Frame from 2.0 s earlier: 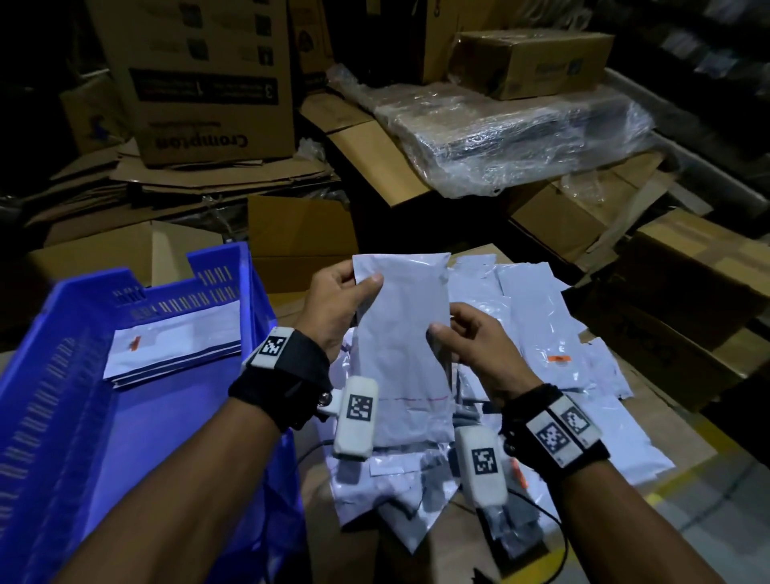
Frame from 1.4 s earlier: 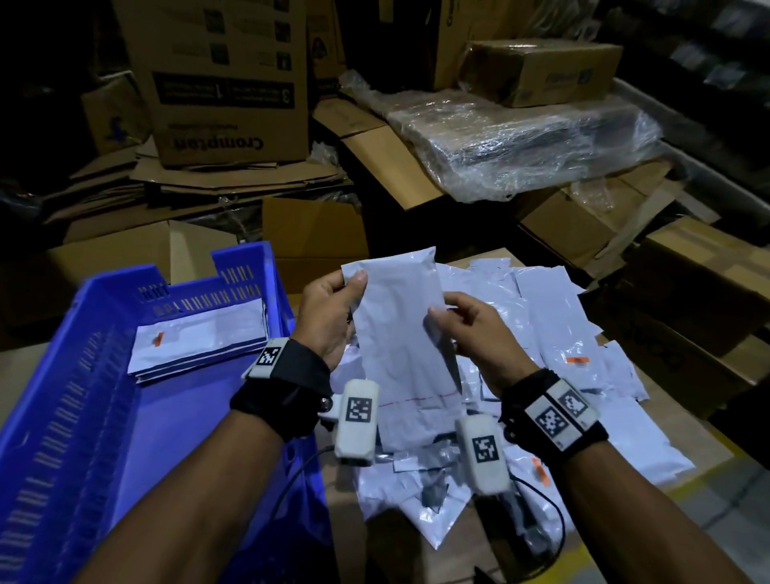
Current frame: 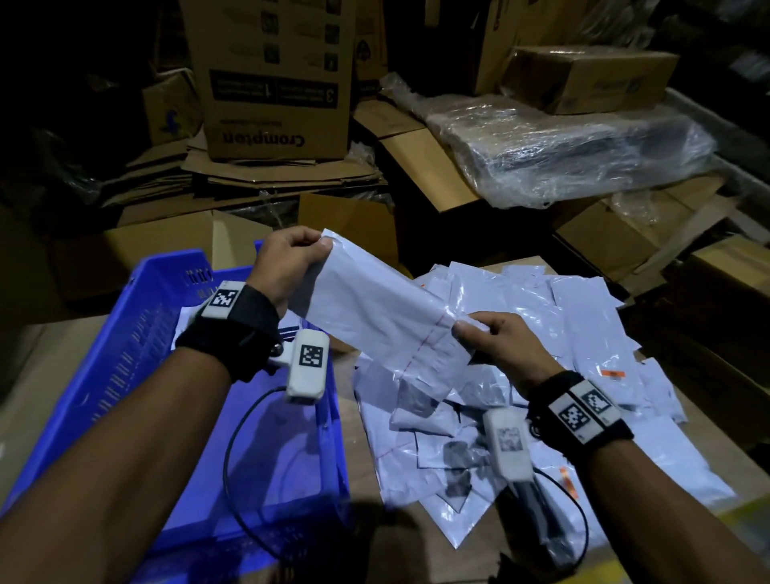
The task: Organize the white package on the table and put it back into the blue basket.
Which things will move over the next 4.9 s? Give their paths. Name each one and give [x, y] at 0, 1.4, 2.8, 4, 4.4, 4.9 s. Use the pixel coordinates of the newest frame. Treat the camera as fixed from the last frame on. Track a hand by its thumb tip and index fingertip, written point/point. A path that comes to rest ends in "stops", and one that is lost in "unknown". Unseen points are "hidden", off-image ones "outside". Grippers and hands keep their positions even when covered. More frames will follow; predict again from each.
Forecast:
white plastic mailer with orange label: [383, 313] [388, 279] [243, 341] [229, 313] [238, 314] [241, 318]
left hand: [330, 242]/[334, 248] [353, 293]/[341, 288] [141, 297]/[139, 301] [223, 317]/[226, 324] [229, 314]/[232, 324] [222, 327]/[226, 341]
right hand: [455, 326]/[455, 341] [452, 278]/[445, 272] [286, 331]/[272, 316] [304, 337]/[311, 317] [305, 336]/[309, 313] [303, 333]/[308, 310]

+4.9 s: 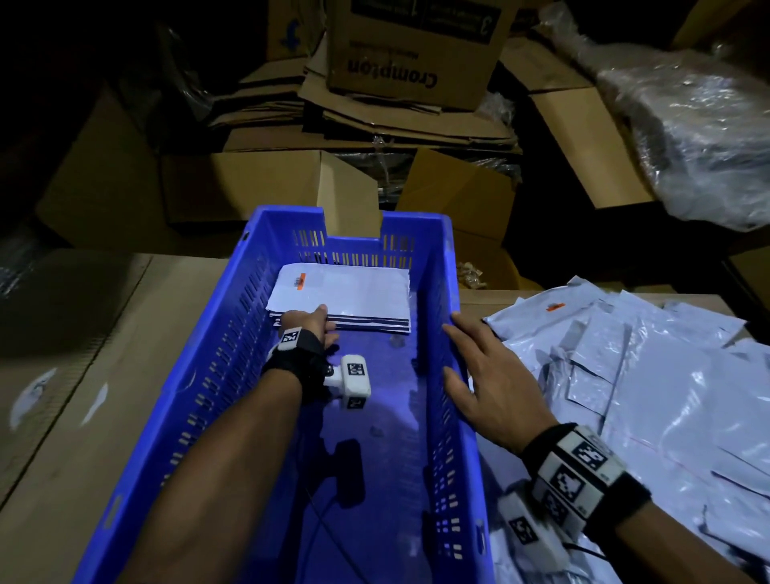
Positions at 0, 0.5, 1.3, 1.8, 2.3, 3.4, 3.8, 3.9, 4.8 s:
white plastic mailer with orange label: [342, 291] [343, 293] [317, 278] stops
white plastic mailer with orange label: [659, 403] [659, 403] [659, 403] [659, 403] [653, 408] [754, 438] [693, 413] [678, 399] [702, 396]
left hand: [327, 305]/[327, 318] [353, 300]/[336, 280] [491, 282]/[459, 271] [699, 393]/[655, 364] [642, 411]/[628, 388] [709, 398]/[744, 356] [688, 426]/[663, 329] [657, 406]/[636, 321] [643, 403]/[647, 341]
right hand: [448, 367]/[448, 328] [448, 368]/[447, 329] [497, 398]/[491, 377] [762, 476]/[761, 451] [710, 467]/[708, 446] outside outside/[763, 459] [754, 552]/[734, 484] outside

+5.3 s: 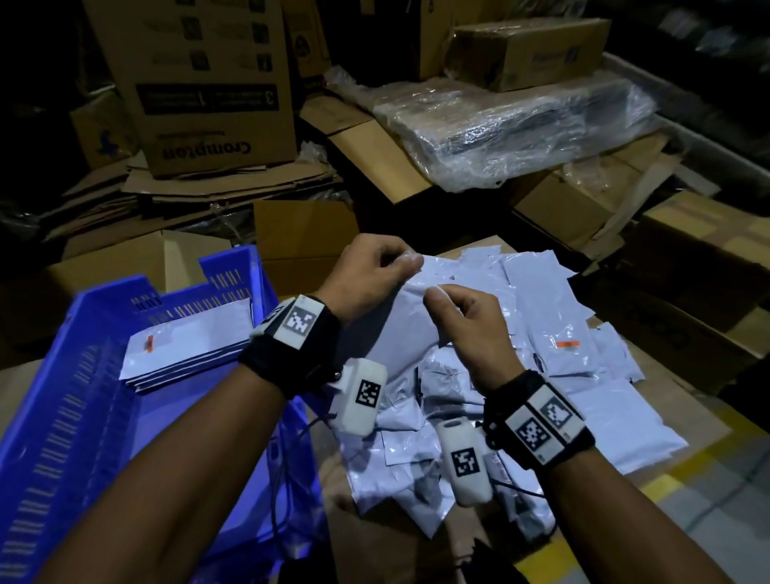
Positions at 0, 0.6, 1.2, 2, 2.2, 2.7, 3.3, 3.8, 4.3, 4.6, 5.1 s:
white plastic mailer with orange label: [395, 331] [393, 337] [393, 338] [388, 271] [342, 279] [210, 293] [165, 333] [184, 329] [192, 332] [190, 333] [180, 335]
left hand: [421, 256]/[417, 272] [413, 278]/[409, 286] [407, 279]/[402, 288] [309, 288]/[309, 283] [258, 294]/[256, 287] [209, 346]/[195, 287] [158, 348]/[167, 324] [182, 343]/[192, 313] [194, 356]/[194, 322] [206, 341]/[201, 321] [195, 317]/[188, 318]
right hand: [427, 289]/[444, 325] [438, 295]/[446, 333] [436, 317]/[428, 336] [469, 276]/[462, 279] [414, 297]/[414, 290] [273, 287]/[271, 280] [244, 362]/[262, 337] [252, 359]/[260, 337] stops

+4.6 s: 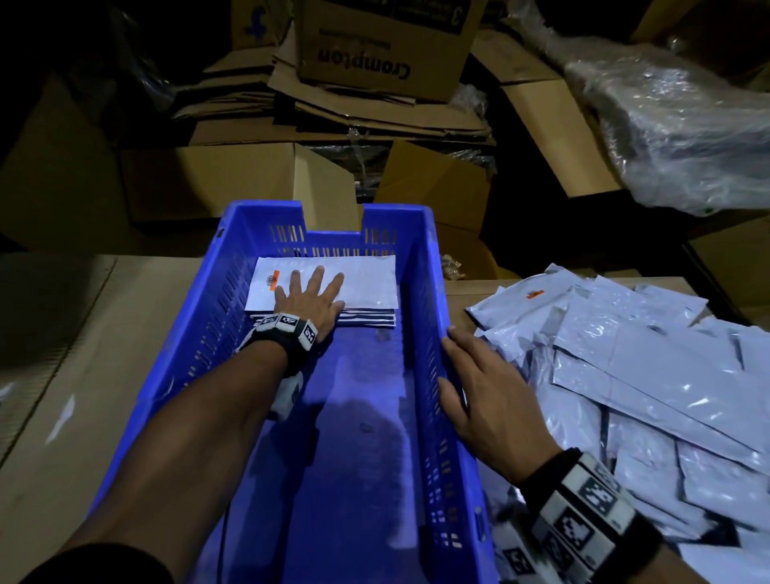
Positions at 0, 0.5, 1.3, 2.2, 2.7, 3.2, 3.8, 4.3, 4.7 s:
white plastic mailer with orange label: [664, 367] [664, 367] [664, 367] [671, 383] outside [713, 373] [743, 380] [593, 343] [399, 285]
left hand: [340, 299]/[337, 272] [355, 279]/[342, 274] [639, 339]/[607, 332] [626, 352]/[621, 342] [731, 364]/[756, 347] [675, 382]/[673, 311] [629, 379]/[633, 370] [480, 313]/[489, 306] [271, 284]/[256, 269]
right hand: [444, 378]/[447, 345] [441, 376]/[443, 345] [705, 429]/[696, 410] [769, 438]/outside outside outside/[759, 396] outside/[748, 393] [727, 393]/[729, 374] [503, 305]/[503, 299]

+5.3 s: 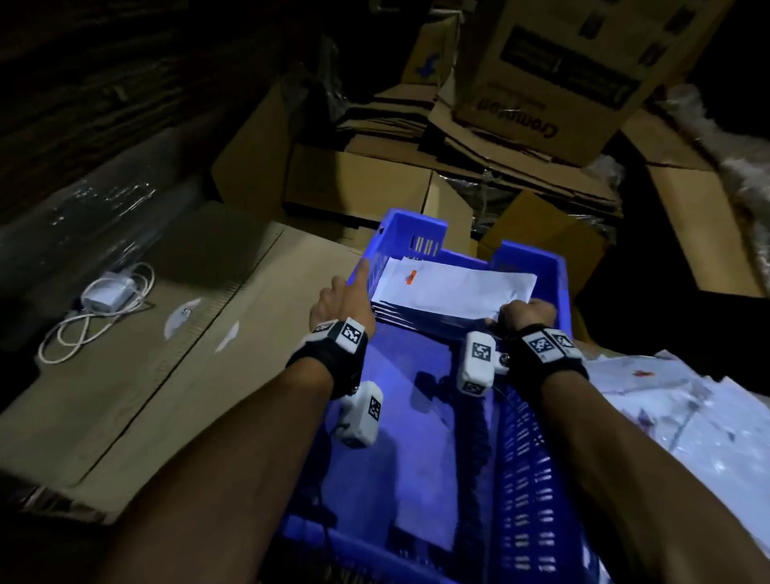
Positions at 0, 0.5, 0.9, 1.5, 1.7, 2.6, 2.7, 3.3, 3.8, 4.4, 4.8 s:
white plastic mailer with orange label: [454, 289] [443, 289] [444, 291] [444, 292] [443, 293] [449, 289] [448, 290] [444, 297] [441, 302] [445, 293] [464, 307]
left hand: [362, 311]/[362, 259] [364, 314]/[361, 259] [366, 315]/[361, 258] [366, 316]/[361, 258] [366, 316]/[362, 257] [415, 298]/[415, 265] [424, 299]/[423, 276] [427, 293]/[416, 276] [424, 300]/[413, 281] [426, 299]/[417, 273] [458, 273]/[449, 265]
right hand: [509, 308]/[515, 307] [481, 314]/[503, 298] [435, 324]/[435, 293] [407, 310]/[427, 277] [402, 317]/[422, 278] [445, 319]/[468, 293] [453, 314]/[471, 299] [452, 310]/[470, 297] [449, 314]/[468, 301] [452, 309]/[469, 303] [504, 287]/[514, 286]

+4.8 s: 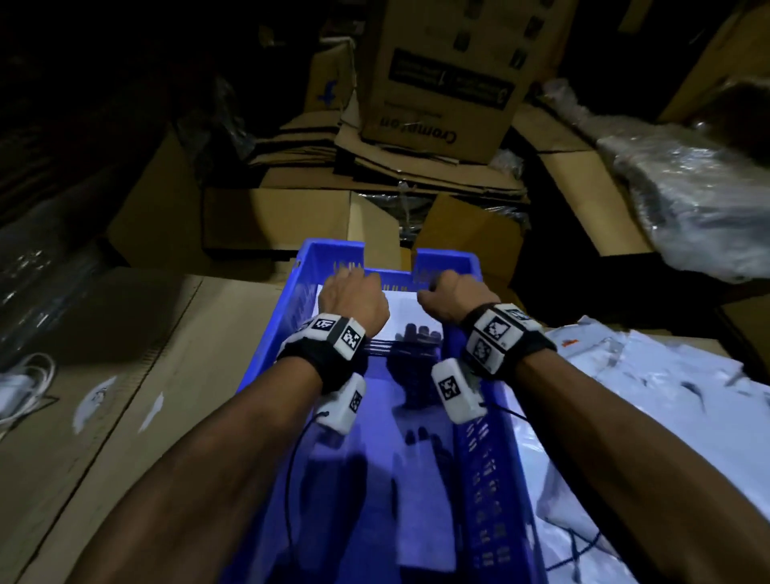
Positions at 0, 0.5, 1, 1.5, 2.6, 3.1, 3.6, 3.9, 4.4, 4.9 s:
white plastic mailer with orange label: hidden [737, 467] [722, 456] [742, 463] [690, 412] [680, 398] [589, 344] [463, 349] [386, 310] [380, 312]
left hand: [375, 292]/[367, 286] [639, 385]/[604, 369] [658, 411]/[626, 380] [642, 404]/[645, 390] [670, 393]/[670, 369] [628, 347]/[618, 324] [529, 367]/[574, 314] [420, 349]/[434, 352] [369, 339]/[394, 321] [399, 333]/[392, 311]
right hand: [421, 296]/[432, 292] [688, 476]/[684, 457] outside outside outside [725, 480]/[741, 455] [652, 400]/[643, 372] [549, 357]/[542, 356] [494, 415]/[493, 382] [495, 413]/[491, 375]

